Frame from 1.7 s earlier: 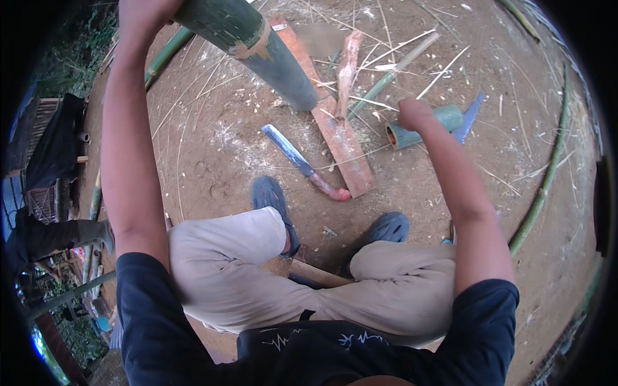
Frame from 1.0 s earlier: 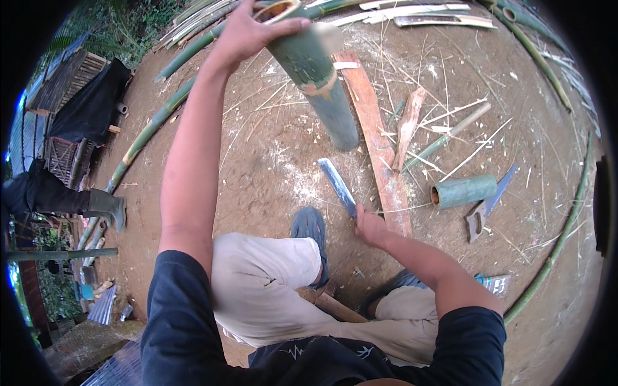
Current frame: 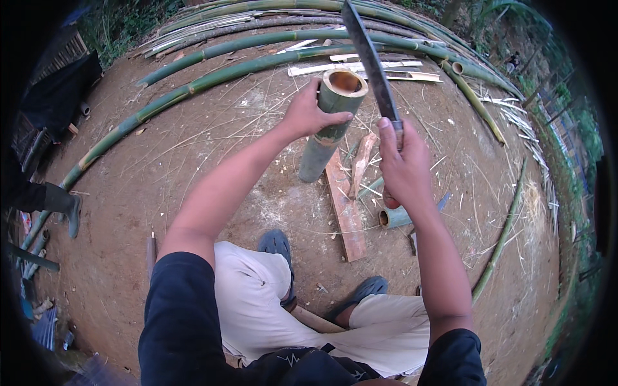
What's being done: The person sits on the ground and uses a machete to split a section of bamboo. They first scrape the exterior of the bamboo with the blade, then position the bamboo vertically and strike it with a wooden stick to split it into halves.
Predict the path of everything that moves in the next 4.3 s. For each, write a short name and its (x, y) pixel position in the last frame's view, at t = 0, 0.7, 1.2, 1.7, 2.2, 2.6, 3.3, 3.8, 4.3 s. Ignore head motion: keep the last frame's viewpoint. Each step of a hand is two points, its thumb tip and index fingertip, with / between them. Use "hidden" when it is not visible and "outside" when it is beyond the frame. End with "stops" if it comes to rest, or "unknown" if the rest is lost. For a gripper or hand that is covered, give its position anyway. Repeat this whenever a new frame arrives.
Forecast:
machete with wooden handle: (387, 104) (371, 112) (368, 108) (482, 48) (363, 113) (351, 124) (300, 99) (309, 80) (301, 89)
long green bamboo section: (328, 130) (329, 135) (328, 132) (330, 132) (323, 132) (319, 138) (308, 124) stops
left hand: (351, 121)/(325, 83) (342, 132)/(323, 91) (344, 129)/(325, 88) (344, 130)/(326, 88) (338, 135)/(318, 95) (326, 142)/(317, 99) (274, 126)/(259, 133) (286, 96)/(268, 105) (282, 106)/(264, 109)
right hand: (384, 123)/(385, 137) (363, 122)/(370, 138) (361, 123)/(370, 136) (464, 61)/(446, 75) (358, 125)/(367, 144) (342, 139)/(351, 158) (290, 91)/(262, 118) (348, 192)/(360, 194) (360, 191)/(360, 198)

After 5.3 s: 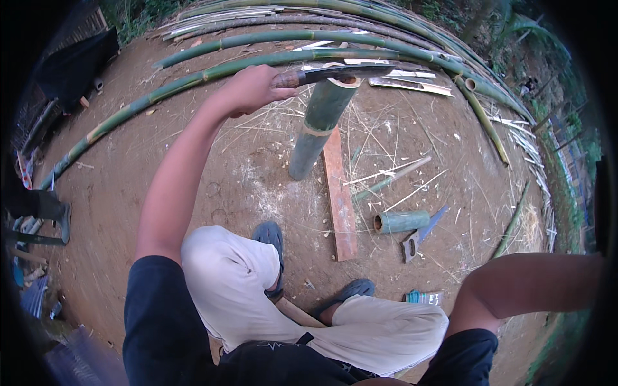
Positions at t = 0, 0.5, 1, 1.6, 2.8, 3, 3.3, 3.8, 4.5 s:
machete with wooden handle: (317, 75) (297, 63) (298, 64) (297, 80) (295, 93) (295, 87) (279, 95) (281, 101) (267, 94)
wooden club stick: (393, 118) (421, 47) (342, 68) (322, 81) (511, 61) (372, 98) (418, 66) (364, 120) (372, 103)
left hand: (296, 95)/(271, 94) (272, 85)/(253, 79) (266, 89)/(256, 85) (269, 103)/(263, 99) (260, 115)/(255, 112) (260, 104)/(254, 100) (245, 111)/(236, 112) (235, 101)/(232, 99) (221, 105)/(219, 100)

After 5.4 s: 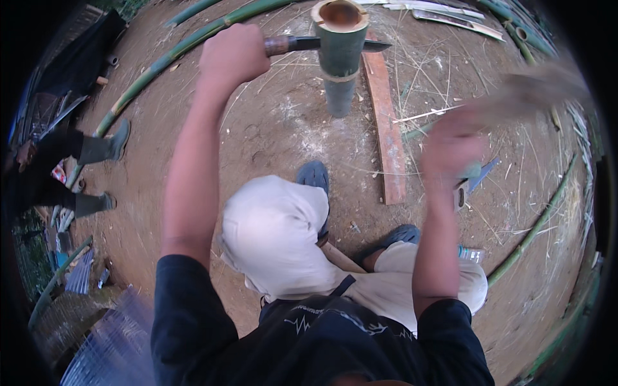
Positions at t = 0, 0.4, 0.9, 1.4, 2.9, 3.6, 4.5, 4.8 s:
machete with wooden handle: (304, 43) (286, 57) (260, 66) (270, 65) (246, 38) (336, 80) (331, 74) (324, 85)
wooden club stick: (517, 99) (500, 32) (469, 42) (417, 53) (383, 148) (383, 148) (530, 117) (350, 81)
long green bamboo section: (340, 68) (340, 68) (340, 68) (340, 68) (335, 72) (375, 71) (370, 60) (377, 52)
left hand: (250, 59)/(246, 53) (245, 69)/(242, 64) (224, 83)/(220, 79) (229, 77)/(226, 73) (324, 38)/(312, 33) (317, 99)/(312, 96) (310, 96)/(309, 93) (313, 99)/(310, 96)
right hand: (439, 103)/(433, 112) (449, 76)/(437, 105) (413, 85)/(410, 108) (364, 116)/(371, 134) outside/(345, 3) (453, 89)/(442, 85) (467, 156)/(456, 122) (379, 123)/(389, 134)

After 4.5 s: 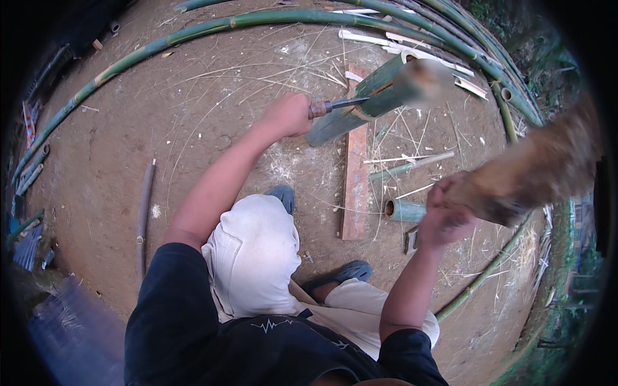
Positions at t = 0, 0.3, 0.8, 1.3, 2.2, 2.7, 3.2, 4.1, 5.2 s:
machete with wooden handle: (333, 105) (321, 114) (316, 124) (307, 131) (298, 136) (303, 139) (303, 140) (303, 140) (300, 119)
wooden club stick: (521, 179) (350, 116) (344, 118) (333, 128) (365, 199) (366, 216) (366, 216) (366, 216) (361, 190)
long green bamboo section: (369, 101) (376, 95) (373, 104) (362, 110) (335, 102) (343, 109) (347, 108) (336, 112) (352, 99)
left hand: (302, 121)/(300, 118) (303, 126)/(300, 121) (298, 133)/(297, 130) (287, 144)/(284, 140) (280, 150)/(277, 146) (285, 152)/(279, 137) (407, 63)/(382, 67) (383, 34)/(360, 49) (271, 133)/(269, 130)
right hand: (453, 205)/(442, 174) (364, 162)/(368, 175) (358, 159)/(374, 173) (340, 165)/(355, 170) (353, 218)/(362, 225) (360, 99)/(377, 96) (361, 100)/(381, 95) (345, 81)/(362, 71) (344, 217)/(365, 213)

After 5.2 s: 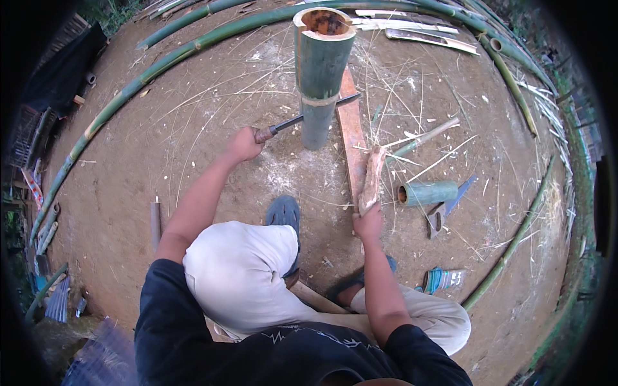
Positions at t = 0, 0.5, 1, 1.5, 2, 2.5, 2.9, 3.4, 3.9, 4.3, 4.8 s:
machete with wooden handle: (285, 124) (287, 132) (284, 137) (292, 133) (295, 137) (272, 149) (241, 179) (241, 162) (293, 181) (392, 190) (408, 184)
wooden club stick: (371, 181) (499, 116) (350, 155) (350, 153) (348, 199) stops
long green bamboo section: (321, 87) (321, 87) (321, 87) (321, 87) (321, 87) (383, 169) (413, 145) (380, 152) (341, 164) (340, 163) (332, 166)
left hand: (262, 144)/(260, 142) (261, 147)/(259, 146) (256, 150)/(253, 146) (270, 144)/(267, 139) (269, 149)/(265, 146) (265, 184)/(257, 183) (237, 218)/(231, 222) (241, 205)/(235, 208) (288, 214)/(281, 215) (309, 129)/(294, 134) (303, 102)/(295, 110)
right hand: (358, 214)/(380, 205) (444, 115)/(451, 109) (338, 165)/(357, 162) (344, 174)/(361, 169) (307, 193)/(339, 173) (372, 162)/(392, 150) (398, 134)/(412, 139) (392, 143)/(378, 152) (290, 203)/(285, 211) (381, 191)/(369, 193) (401, 188)/(392, 190)

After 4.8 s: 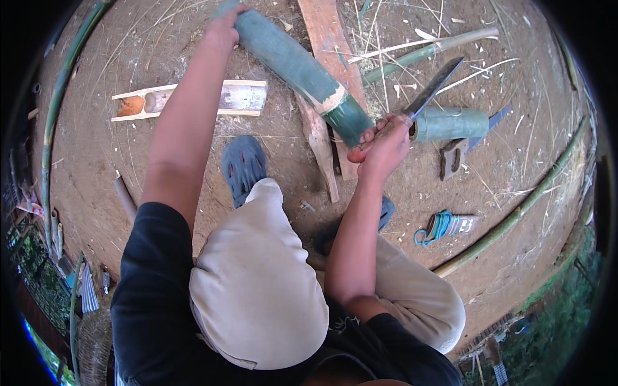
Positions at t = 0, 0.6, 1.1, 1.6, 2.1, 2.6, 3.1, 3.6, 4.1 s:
machete with wooden handle: (415, 108) (494, 131) (525, 180) hidden hidden hidden hidden hidden hidden
long green bamboo section: (304, 75) (381, 18) outside outside outside outside hidden hidden (560, 283)
right hand: (403, 119)/(389, 119) (472, 142)/(455, 133) (494, 189)/(474, 175) (482, 349)/(516, 278) outside/(501, 285) outside/(461, 363) (272, 369)/(440, 269) (179, 305)/(256, 210) (330, 137)/(343, 131)

